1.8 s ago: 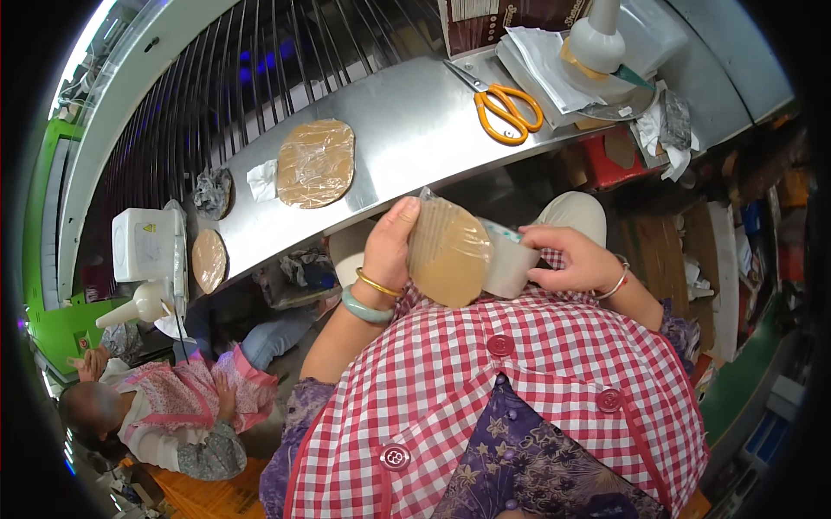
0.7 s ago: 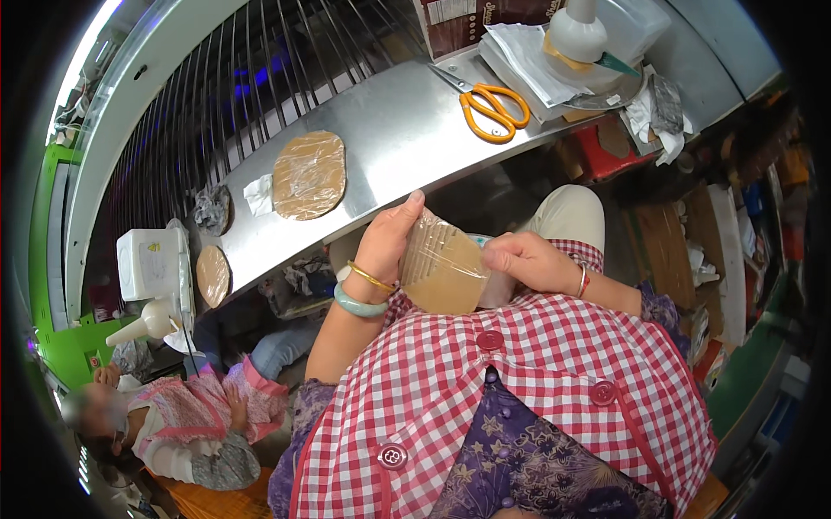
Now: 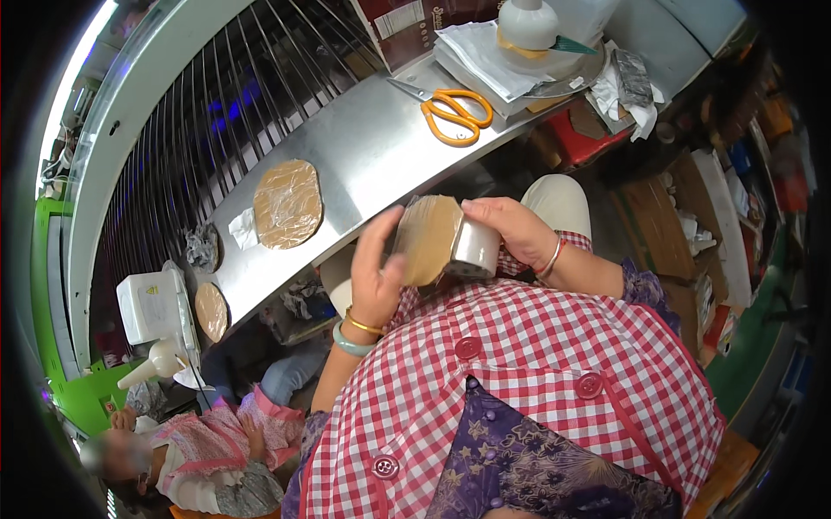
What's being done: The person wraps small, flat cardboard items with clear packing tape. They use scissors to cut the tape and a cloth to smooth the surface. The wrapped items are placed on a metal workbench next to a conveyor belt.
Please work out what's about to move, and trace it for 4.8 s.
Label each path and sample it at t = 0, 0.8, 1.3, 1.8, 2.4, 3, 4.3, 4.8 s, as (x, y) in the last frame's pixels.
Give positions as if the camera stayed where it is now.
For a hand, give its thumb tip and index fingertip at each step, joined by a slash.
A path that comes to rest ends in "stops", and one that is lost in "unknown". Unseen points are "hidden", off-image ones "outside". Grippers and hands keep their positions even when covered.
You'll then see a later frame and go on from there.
oval cardboard piece: (427, 240) (383, 183) (388, 105) (446, 145) (440, 149) (414, 197) (437, 191) (443, 199)
roll of clear packing tape: (474, 249) (425, 235) (394, 169) (411, 206) (384, 262) (395, 248) (375, 291) (376, 290)
left hand: (407, 253)/(393, 213) (371, 201)/(373, 178) (332, 186)/(355, 165) (412, 235)/(401, 219) (385, 256)/(379, 258) (390, 227)/(379, 204) (371, 280)/(363, 277) (372, 285)/(361, 278)
right hand: (468, 200)/(449, 220) (437, 187)/(419, 162) (426, 115)/(428, 111) (465, 111)/(461, 116) (468, 108)/(459, 117) (431, 159)/(420, 158) (445, 154)/(433, 162) (457, 155)/(440, 167)

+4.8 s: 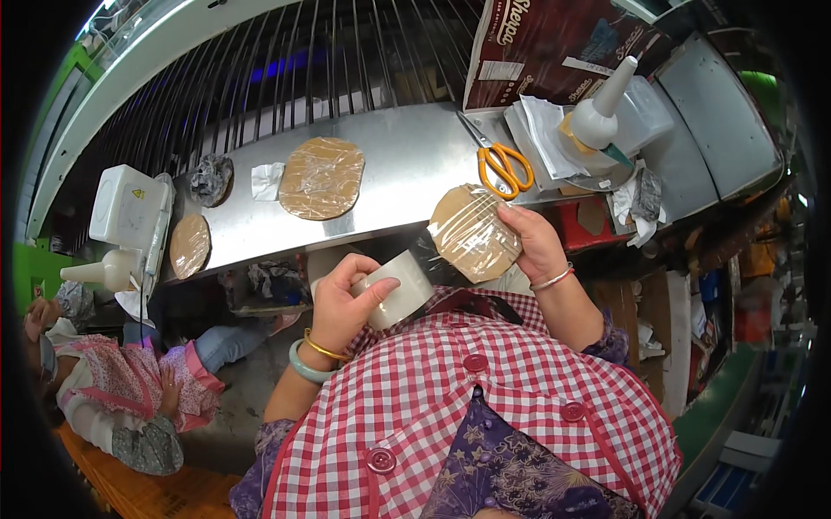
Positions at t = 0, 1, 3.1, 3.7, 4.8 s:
oval cardboard piece: (475, 234) (461, 241) (448, 247) (467, 277) (474, 274)
roll of clear packing tape: (393, 289) (439, 272) (445, 283) (406, 295) (420, 285)
left hand: (393, 283)/(381, 273) (447, 305)/(437, 277) (443, 310)/(437, 290) (416, 303)/(401, 293) (424, 290)/(410, 282)
right hand: (503, 203)/(483, 206) (467, 246)/(462, 247) (470, 252)/(463, 247) (476, 249)/(471, 261) (495, 224)/(470, 241)

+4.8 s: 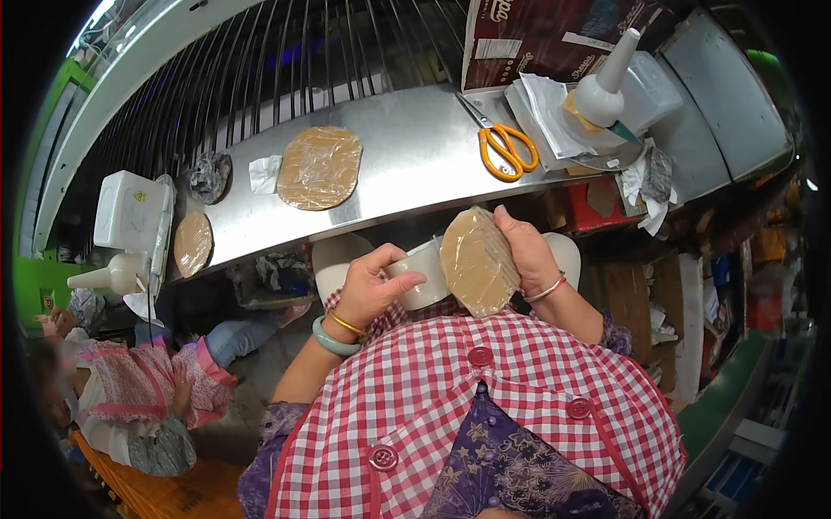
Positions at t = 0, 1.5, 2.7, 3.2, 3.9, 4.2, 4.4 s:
oval cardboard piece: (478, 261) (458, 251) (449, 199) (447, 194) (454, 257) (468, 252) (459, 239)
roll of clear packing tape: (421, 274) hidden (400, 206) (430, 228) (408, 274) (390, 307) (384, 301)
left hand: (424, 279)/(410, 271) (431, 235)/(411, 248) (413, 214)/(412, 234) (404, 224)/(395, 212) (415, 299)/(408, 272) (389, 315)/(383, 303) (386, 303)/(381, 296)
right hand: (498, 208)/(473, 226) (484, 193)/(463, 213) (449, 267)/(438, 215) (472, 219)/(455, 189) (468, 234)/(460, 234) (481, 221)/(473, 223) (483, 208)/(474, 212)

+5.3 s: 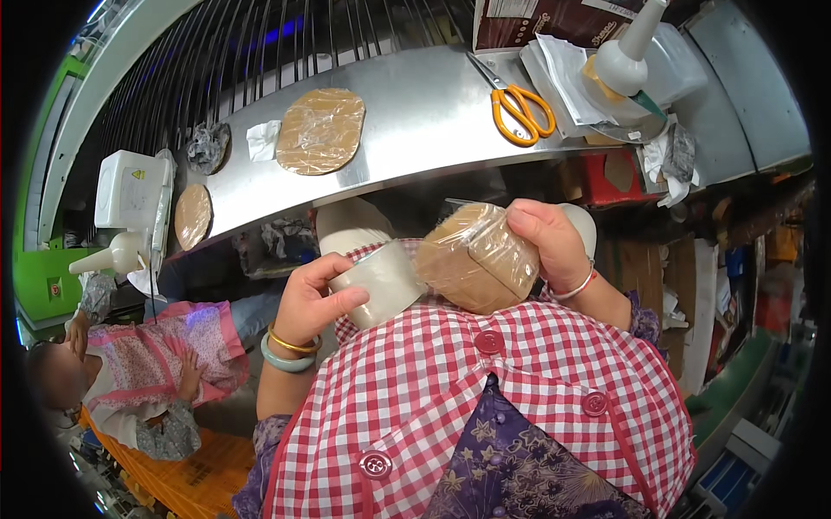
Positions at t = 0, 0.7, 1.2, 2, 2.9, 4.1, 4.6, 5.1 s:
oval cardboard piece: (478, 257) (472, 243) (461, 240) (461, 258) (473, 250) (404, 156) (427, 161) (462, 156)
roll of clear packing tape: (379, 284) (384, 278) (403, 239) (400, 267) (409, 237) (392, 205) (394, 219) (378, 256)
left hand: (365, 297)/(361, 283) (374, 299)/(371, 279) (372, 219)/(378, 208) (418, 201)/(418, 208) (399, 197)/(405, 185) (386, 180)/(399, 174) (396, 252)/(390, 223) (365, 270)/(361, 257)
right hand: (509, 212)/(496, 225) (477, 216)/(472, 211) (466, 193)/(470, 212) (459, 224)/(463, 230) (472, 206)/(470, 213) (450, 186)/(413, 152) (468, 159)/(446, 139) (489, 143)/(477, 125)

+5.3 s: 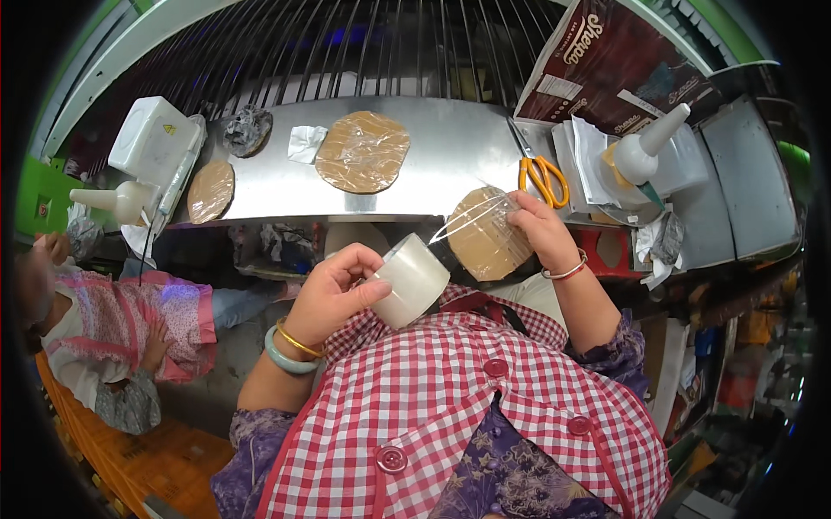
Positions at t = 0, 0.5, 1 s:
oval cardboard piece: (490, 234) (478, 254) (479, 259)
right hand: (512, 215)/(500, 198) (503, 229)/(484, 212) (501, 216)/(482, 227)

